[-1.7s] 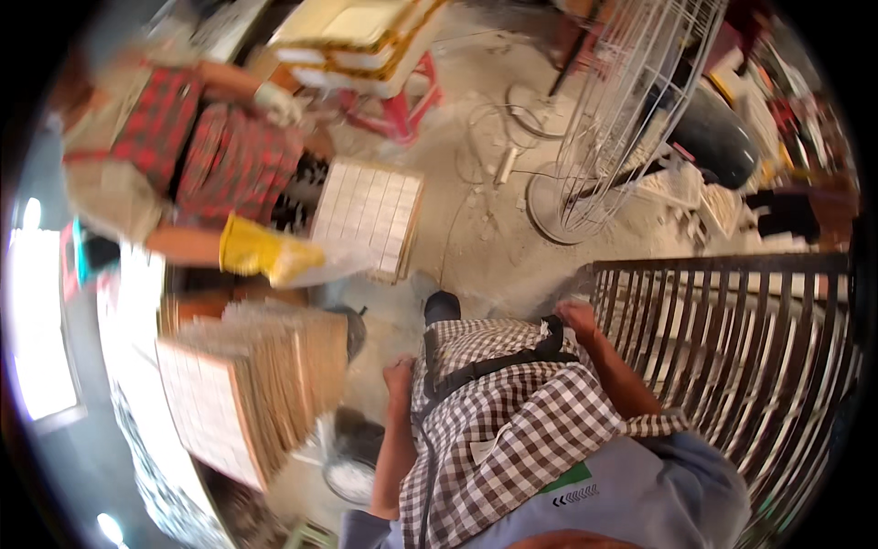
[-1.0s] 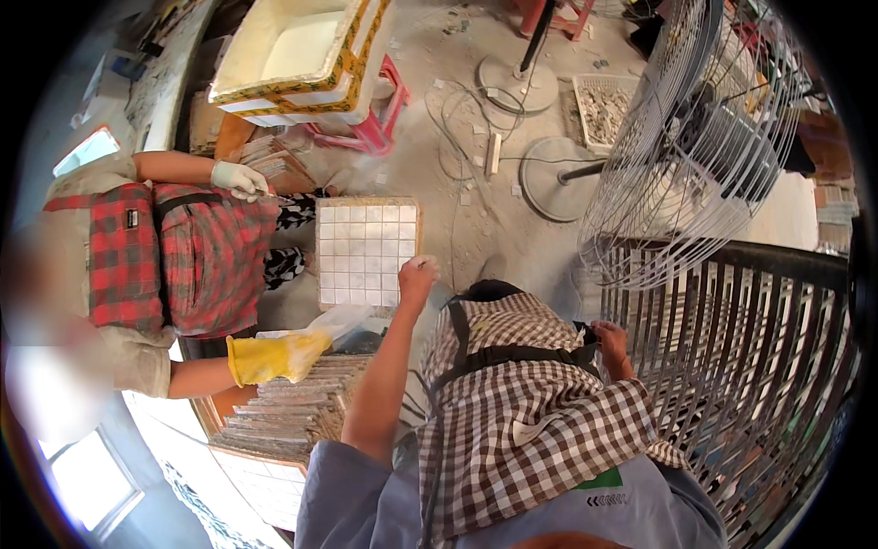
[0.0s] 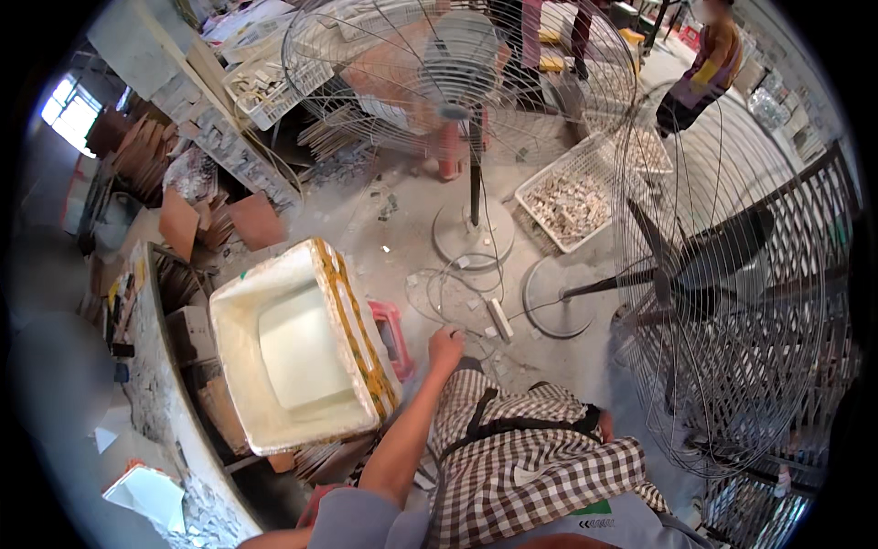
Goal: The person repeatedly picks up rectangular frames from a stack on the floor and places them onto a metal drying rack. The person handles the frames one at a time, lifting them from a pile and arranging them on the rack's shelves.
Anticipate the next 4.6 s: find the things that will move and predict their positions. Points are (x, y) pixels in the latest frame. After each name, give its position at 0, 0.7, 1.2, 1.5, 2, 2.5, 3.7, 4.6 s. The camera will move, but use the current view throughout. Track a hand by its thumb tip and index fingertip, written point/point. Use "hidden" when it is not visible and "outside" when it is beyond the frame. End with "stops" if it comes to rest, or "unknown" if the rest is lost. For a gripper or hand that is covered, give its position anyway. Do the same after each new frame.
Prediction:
left hand: (455, 337)/(456, 333) (430, 321)/(435, 319) (400, 318)/(403, 316) (396, 303)/(397, 301) (390, 300)/(393, 297) (389, 309)/(392, 307) (389, 314)/(393, 311) (383, 323)/(385, 319)

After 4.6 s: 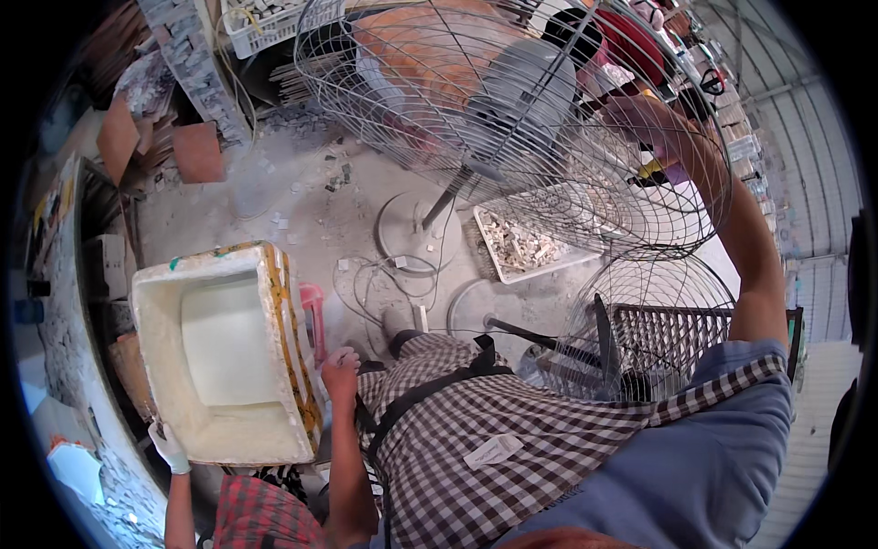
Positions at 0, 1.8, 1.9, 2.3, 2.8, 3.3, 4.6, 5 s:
left hand: (350, 356)/(353, 350) (382, 427)/(380, 419) (387, 425)/(385, 418) (403, 438)/(398, 432) (421, 449)/(418, 444) (432, 451)/(429, 446) (442, 515)/(437, 509) (437, 541)/(433, 535)
right hand: (636, 105)/(639, 93) (370, 405)/(357, 402) (372, 400)/(360, 397) (373, 394)/(366, 387) (358, 364)/(354, 358) (404, 407)/(399, 404) (411, 495)/(411, 484) (420, 514)/(422, 506)

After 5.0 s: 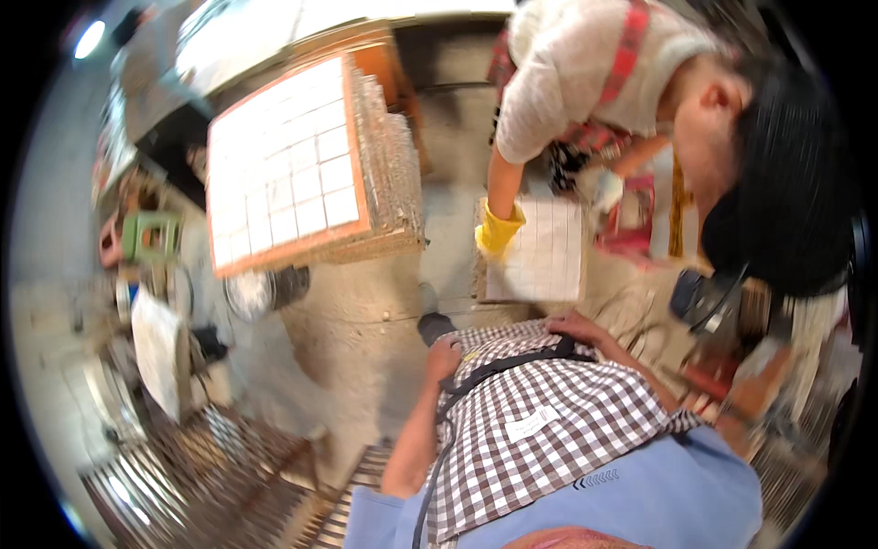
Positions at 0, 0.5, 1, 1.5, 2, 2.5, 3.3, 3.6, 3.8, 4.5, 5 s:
square board of white mosaic tiles: (531, 248) (531, 248) (531, 248) (531, 248) (531, 248) (531, 248) (531, 248) (537, 260) (534, 264) (530, 267) (538, 271)
left hand: (459, 343)/(461, 338) (407, 348)/(410, 346) (400, 342)/(403, 341) (403, 345)/(405, 345) (408, 326)/(411, 326) (422, 331)/(424, 331) (435, 303)/(438, 295) (478, 227)/(484, 208) (489, 216)/(495, 204) (508, 191)/(489, 195) (517, 171)/(505, 182)
right hand: (553, 326)/(550, 330) (490, 376)/(485, 374) (480, 380)/(474, 379) (492, 395)/(489, 392) (499, 396)/(496, 395) (525, 386)/(523, 383) (500, 356)/(499, 353) (494, 323)/(496, 323) (494, 318)/(495, 320) (517, 333)/(500, 324) (518, 342)/(499, 328)

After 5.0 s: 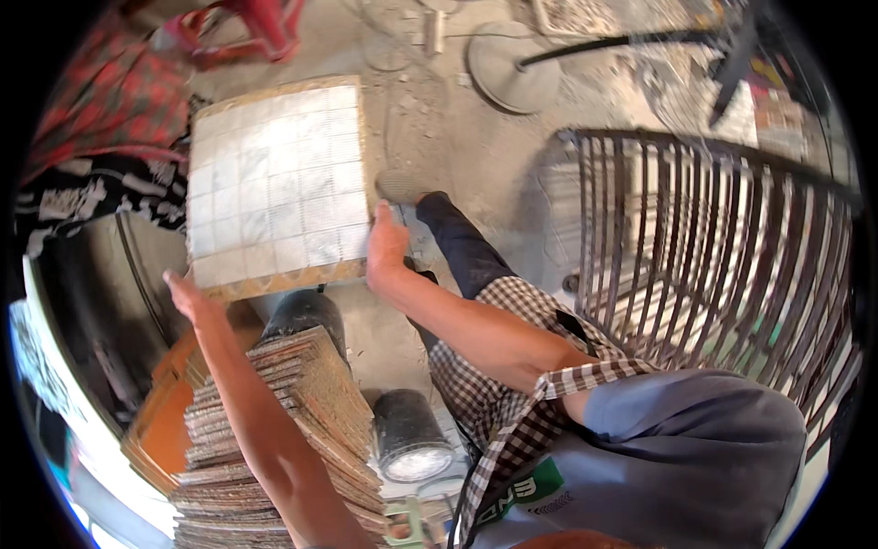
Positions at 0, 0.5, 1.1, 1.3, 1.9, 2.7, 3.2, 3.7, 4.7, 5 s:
square board of white mosaic tiles: (280, 188) (487, 218) (554, 209) (551, 201) (557, 189) (576, 169) (580, 167) (582, 165) hidden hidden
left hand: (166, 277)/(188, 272) (306, 247)/(299, 253) (465, 153)/(443, 169) (483, 142)/(458, 161) (497, 132)/(479, 145) (540, 113)/(540, 120) (534, 130)/(537, 136) (546, 129)/(549, 134) (474, 253)/(472, 258) (471, 321)/(473, 320)
right hand: (382, 206)/(368, 228) (524, 274)/(501, 283) (535, 280)/(517, 279) (525, 270)/(510, 267) (530, 253)/(519, 249) (565, 220)/(559, 214) (555, 223)/(548, 216) (568, 218)/(561, 211) (539, 246)/(533, 249) (555, 240)/(547, 241)

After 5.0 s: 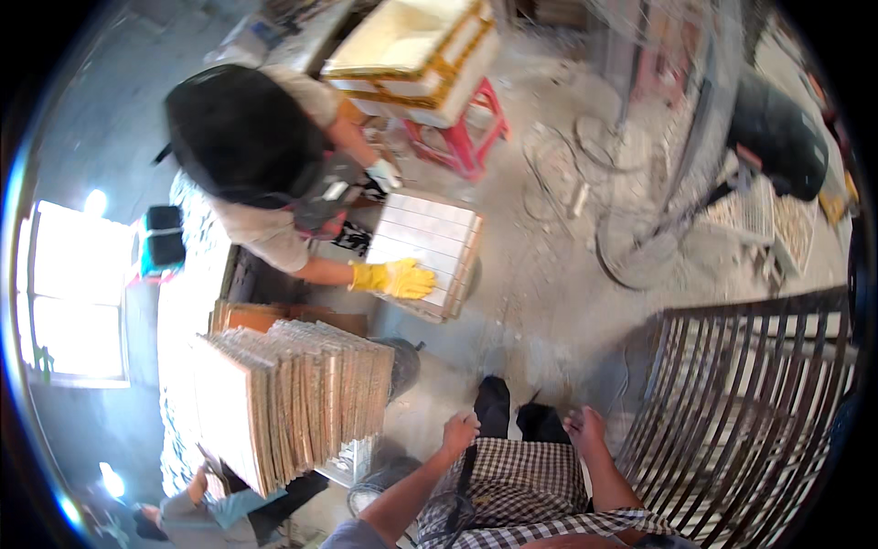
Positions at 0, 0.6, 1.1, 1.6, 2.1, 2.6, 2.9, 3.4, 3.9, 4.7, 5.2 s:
square board of white mosaic tiles: (423, 250) (423, 250) (423, 250) (423, 250) (423, 250) (423, 250) (423, 250) (414, 266) (415, 265) (411, 255) (417, 253)
left hand: (476, 415)/(479, 418) (445, 406)/(449, 406) (398, 431)/(402, 426) (412, 430)/(417, 427) (407, 432)/(413, 429) (386, 392)/(391, 389) (369, 323)/(369, 317) (360, 284)/(358, 276) (357, 278)/(359, 277) (347, 253)/(355, 267) (337, 248)/(345, 256)
right hand: (588, 406)/(584, 405) (540, 377)/(538, 375) (520, 380)/(519, 379) (480, 457)/(487, 439) (494, 452)/(491, 440) (500, 374)/(508, 380) (450, 343)/(459, 333) (433, 324)/(446, 316) (439, 320)/(452, 318) (461, 296)/(449, 305) (468, 306)/(450, 320)

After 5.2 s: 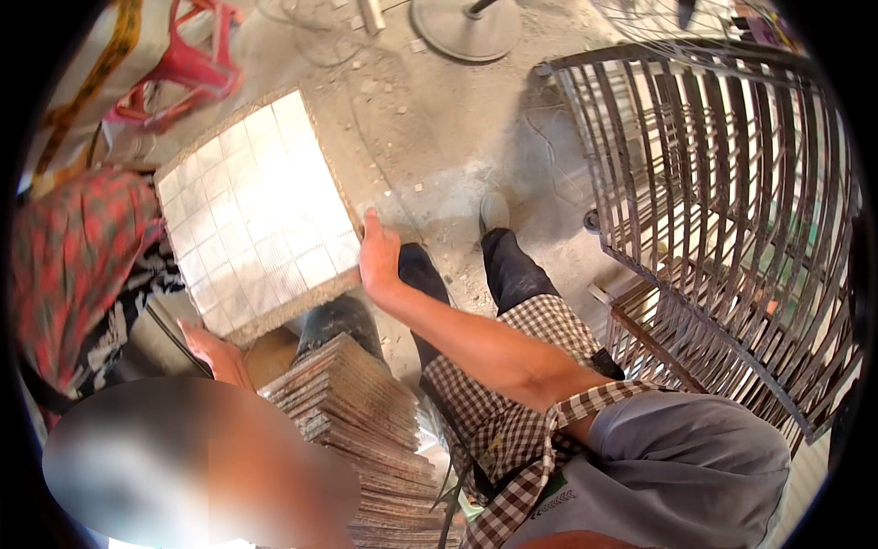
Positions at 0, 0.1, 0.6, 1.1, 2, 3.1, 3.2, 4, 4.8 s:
square board of white mosaic tiles: (258, 217) (281, 208) (513, 181) (559, 207) (568, 234) (580, 209) (582, 208) (590, 207) hidden
left hand: (181, 316)/(194, 309) (188, 314)/(204, 307) (388, 204)/(393, 220) (496, 176)/(476, 189) (534, 199)/(522, 210) (571, 159)/(569, 161) (573, 158)/(572, 160) (571, 167)/(570, 170) (510, 239)/(506, 247)
right hand: (375, 211)/(366, 243) (404, 216)/(393, 246) (560, 243)/(540, 254) (563, 276)/(551, 276) (561, 287)/(553, 282) (588, 255)/(585, 246) (590, 254)/(588, 244) (592, 248)/(590, 241) (555, 296)/(545, 294)

